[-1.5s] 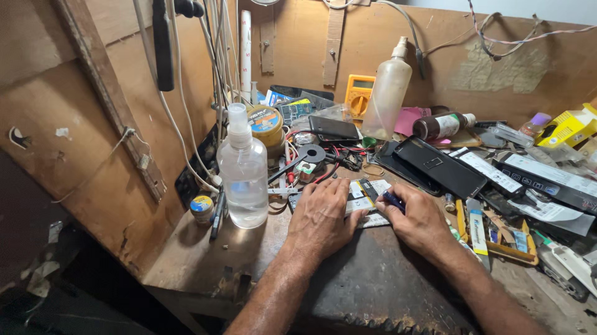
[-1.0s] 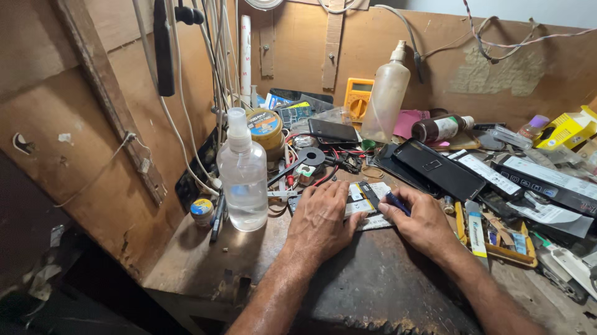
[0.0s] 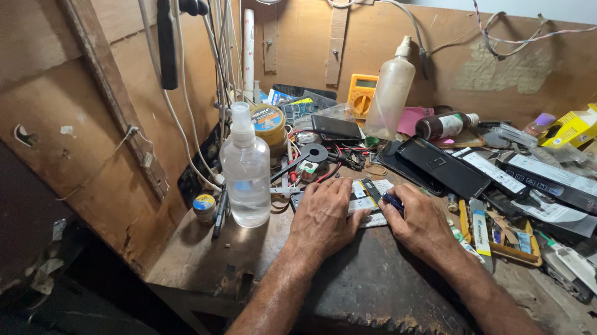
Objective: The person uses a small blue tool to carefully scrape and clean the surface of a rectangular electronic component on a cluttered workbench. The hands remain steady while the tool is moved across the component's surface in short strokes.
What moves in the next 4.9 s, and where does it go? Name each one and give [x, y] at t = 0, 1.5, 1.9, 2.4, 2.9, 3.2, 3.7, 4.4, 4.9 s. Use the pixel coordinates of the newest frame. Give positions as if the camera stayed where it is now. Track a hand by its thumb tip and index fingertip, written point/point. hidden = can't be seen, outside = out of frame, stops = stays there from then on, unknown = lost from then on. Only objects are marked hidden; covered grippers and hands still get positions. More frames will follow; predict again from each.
blue pen-like tool: [392, 201] [398, 200] [395, 202] [395, 199] [392, 199] [384, 199] [418, 177] [420, 171] [418, 184]
right hand: [383, 204]/[390, 199] [386, 206]/[393, 202] [383, 206]/[391, 202] [386, 202]/[392, 197] [387, 206]/[395, 201] [386, 209]/[393, 199] [408, 182]/[409, 180] [412, 168]/[428, 155] [415, 180]/[433, 161]

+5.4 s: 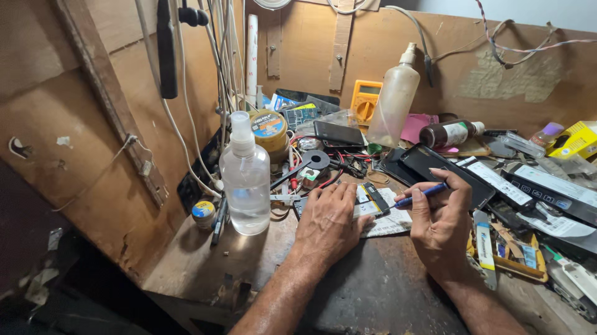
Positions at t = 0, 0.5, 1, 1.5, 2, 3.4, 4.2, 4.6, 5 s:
blue pen-like tool: [420, 195] [420, 194] [418, 196] [409, 186] [412, 183] [408, 183] stops
right hand: [414, 192]/[433, 171] [414, 192]/[433, 172] [405, 193]/[424, 174] [396, 186]/[407, 176] [398, 183]/[409, 171] [395, 188]/[406, 171] [389, 186]/[404, 170] [388, 186]/[404, 169] [391, 194]/[405, 175]

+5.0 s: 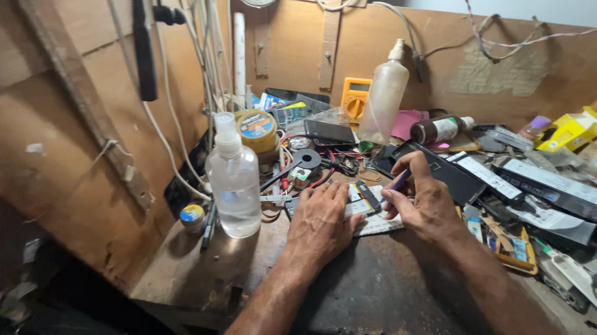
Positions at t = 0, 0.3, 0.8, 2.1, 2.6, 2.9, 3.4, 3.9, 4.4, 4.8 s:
blue pen-like tool: [398, 181] [398, 183] [398, 181] [395, 183] [396, 182] [405, 180] [415, 194] [415, 196] [399, 197] [398, 200]
right hand: [384, 190]/[397, 172] [378, 187]/[399, 172] [382, 191]/[398, 173] [379, 189]/[394, 176] [379, 189]/[394, 175] [387, 180]/[401, 170] [400, 194]/[405, 198] [394, 197]/[404, 200] [382, 202]/[394, 199] [387, 202]/[394, 201]

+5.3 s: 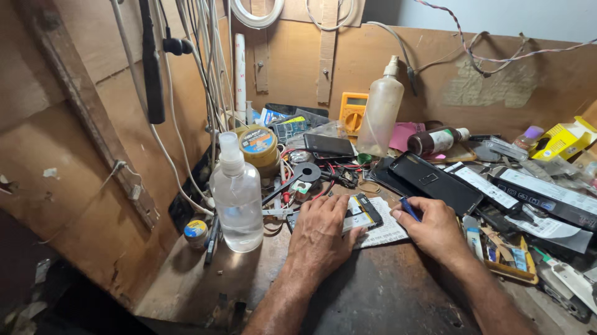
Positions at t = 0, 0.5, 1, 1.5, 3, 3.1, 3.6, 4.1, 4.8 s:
blue pen-like tool: [409, 209] [407, 208] [390, 196] [391, 201] [397, 200] [396, 201] [399, 196] [396, 198] [393, 196]
opened smartphone with exposed battery: [354, 214] [354, 214] [354, 214] [354, 214] [354, 214] [354, 214] [355, 213] [355, 206] [372, 201]
left hand: [362, 232]/[346, 197] [362, 231]/[347, 197] [365, 232]/[348, 197] [367, 232]/[350, 198] [366, 230]/[348, 196] [365, 230]/[349, 196] [364, 230]/[346, 192] [349, 221]/[338, 191] [347, 204]/[355, 198]
right hand: [395, 212]/[402, 208] [393, 207]/[401, 208] [382, 200]/[388, 194] [380, 205]/[387, 200] [384, 202]/[389, 203] [383, 203]/[389, 202] [389, 196]/[399, 196] [383, 195]/[391, 196] [383, 194]/[389, 198]

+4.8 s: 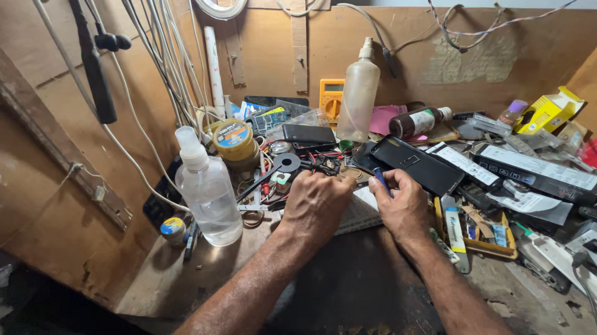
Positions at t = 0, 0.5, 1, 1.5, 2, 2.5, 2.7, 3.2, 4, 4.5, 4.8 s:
blue pen-like tool: [382, 181] [381, 179] [382, 180] [381, 181] [380, 189] [380, 188] [380, 189] [373, 192] [380, 189] [384, 188] [387, 188]
opened smartphone with exposed battery: [354, 186] [357, 189] [337, 171] [328, 225] stops
left hand: [334, 192]/[342, 185] [341, 195]/[339, 196] [332, 179]/[335, 160] [334, 207]/[327, 196] [339, 206]/[329, 197] [340, 207]/[332, 195] [340, 206]/[332, 195] [340, 206]/[333, 195] [341, 207]/[332, 196] [341, 207]/[332, 196] [338, 207]/[328, 199]
right hand: [371, 179]/[379, 183] [372, 179]/[380, 181] [372, 179]/[380, 180] [371, 181]/[376, 182] [362, 195]/[368, 193] [367, 191]/[371, 191] [366, 195]/[369, 189] [367, 198]/[372, 191] [372, 191]/[382, 188] stops

